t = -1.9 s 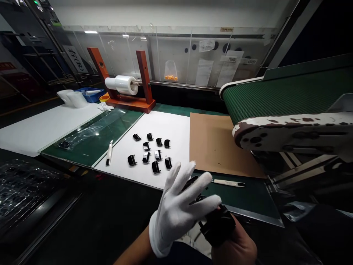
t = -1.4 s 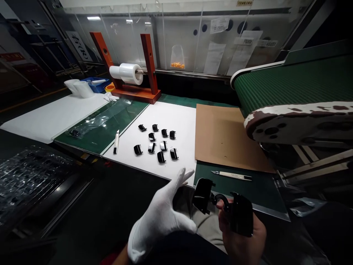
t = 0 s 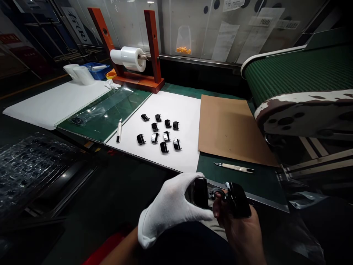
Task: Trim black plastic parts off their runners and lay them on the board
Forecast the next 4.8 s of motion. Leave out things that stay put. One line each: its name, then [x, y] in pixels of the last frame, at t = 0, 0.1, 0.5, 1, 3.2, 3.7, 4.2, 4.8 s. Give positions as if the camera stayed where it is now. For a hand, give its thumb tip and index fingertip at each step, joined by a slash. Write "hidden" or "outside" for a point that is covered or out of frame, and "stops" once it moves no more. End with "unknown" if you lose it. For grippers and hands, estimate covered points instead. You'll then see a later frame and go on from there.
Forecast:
glossy black plastic part: [200, 193] [200, 194] [200, 195] [198, 200] hidden hidden hidden [242, 168]
glossy black plastic part: [239, 200] [239, 201] [239, 205] [228, 208] hidden hidden hidden [258, 171]
black plastic runner: [218, 194] [218, 194] [219, 196] [211, 200] hidden hidden hidden hidden
left hand: [213, 215]/[210, 182] [213, 215]/[211, 183] [209, 219]/[209, 178] [207, 220]/[207, 201] unknown
right hand: [223, 198]/[219, 195] [224, 199]/[218, 196] [227, 199]/[215, 199] [225, 204]/[209, 201] unknown

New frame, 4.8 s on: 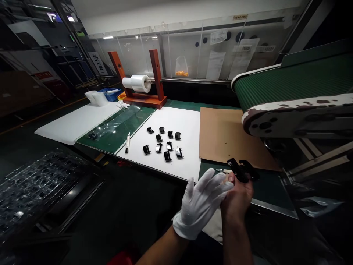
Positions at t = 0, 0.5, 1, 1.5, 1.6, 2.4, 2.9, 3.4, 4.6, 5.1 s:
glossy black plastic part: [236, 169] [249, 171] [220, 174] [201, 193] [201, 195] [199, 206] [195, 217] [192, 246] [201, 254] [200, 177]
glossy black plastic part: [249, 170] [268, 178] [250, 177] [230, 193] [230, 197] [233, 218] [226, 223] [224, 243] hidden hidden
black plastic runner: hidden hidden [235, 174] [215, 191] [215, 193] [215, 210] [209, 216] [207, 239] hidden hidden
left hand: [199, 177]/[214, 167] [231, 205]/[232, 185] [208, 187]/[203, 162] [214, 212]/[211, 178] [211, 212]/[212, 182] [208, 227]/[202, 207] [200, 234]/[197, 217] [205, 264]/[206, 238] [204, 263]/[202, 259] [208, 182]/[209, 172]
right hand: [234, 170]/[237, 176] [259, 174]/[252, 186] [236, 175]/[230, 178] [217, 194]/[212, 200] [217, 197]/[213, 202] [219, 213]/[212, 209] [210, 224]/[207, 224] [209, 239]/[205, 248] [220, 250]/outside unknown

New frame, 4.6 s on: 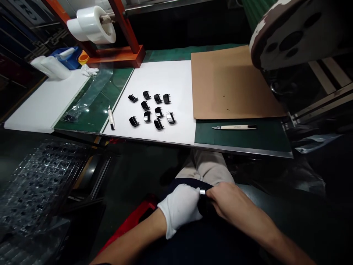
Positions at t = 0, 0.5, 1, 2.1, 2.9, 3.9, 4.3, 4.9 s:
glossy black plastic part: [201, 200] [194, 140] [207, 107] stops
glossy black plastic part: hidden hidden [262, 163] [210, 167] [201, 204] [206, 174] [208, 163] [194, 163]
black plastic runner: hidden hidden [290, 172] [220, 165] [209, 201] hidden hidden hidden
left hand: [203, 208]/[201, 206] [202, 143]/[204, 133] [222, 115]/[220, 104] [215, 172]/[218, 162] [209, 212]/[209, 190] [199, 180]/[206, 170] [213, 172]/[218, 147] [206, 176]/[201, 141]

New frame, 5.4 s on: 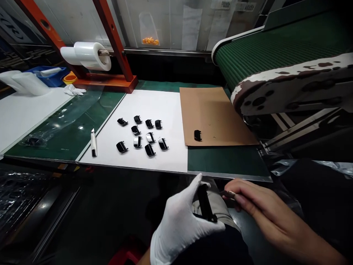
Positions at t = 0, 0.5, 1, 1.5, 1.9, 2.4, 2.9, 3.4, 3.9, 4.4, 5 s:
glossy black plastic part: [205, 203] [215, 219] [219, 226] [216, 224] [212, 220] [213, 220] [215, 223] [215, 221] [213, 219] [212, 215] [213, 213]
white-handled craft knife: [231, 195] [225, 201] hidden hidden hidden hidden hidden hidden hidden hidden hidden
left hand: [219, 225]/[202, 172] [232, 241]/[221, 192] [233, 246]/[233, 205] [235, 243]/[228, 203] [225, 235]/[217, 194] [230, 237]/[227, 202] [233, 240]/[230, 206] [231, 235]/[229, 202] [230, 234]/[229, 207] [226, 227]/[225, 197] [229, 229]/[227, 200]
right hand: [235, 199]/[220, 196] outside/[224, 218] outside/[227, 222] outside/[223, 216] [217, 264]/[223, 217] outside/[225, 214] outside/[226, 216] outside/[225, 213] outside/[223, 211] [218, 260]/[225, 210] [221, 264]/[224, 203]

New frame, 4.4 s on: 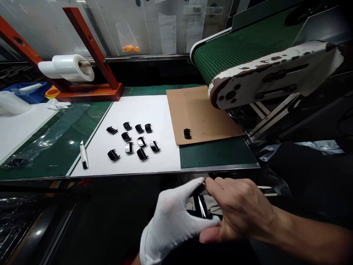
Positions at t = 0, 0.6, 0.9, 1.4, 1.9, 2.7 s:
left hand: [213, 214]/[210, 186] [215, 215]/[212, 189] [215, 212]/[211, 190] [214, 208]/[210, 187] [217, 216]/[212, 185] [227, 224]/[218, 187]
right hand: [201, 242]/[213, 199] [203, 244]/[211, 193] [203, 242]/[215, 196] [205, 236]/[218, 199] [204, 238]/[219, 202] [209, 250]/[222, 203]

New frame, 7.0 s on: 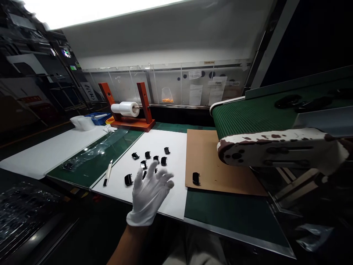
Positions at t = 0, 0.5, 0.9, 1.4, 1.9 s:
white-handled craft knife: hidden hidden hidden [229, 213] [270, 236]
left hand: [143, 167]/[156, 169] [133, 170]/[157, 157] [154, 175]/[164, 174] [191, 199]/[204, 190] [213, 212]/[238, 212]

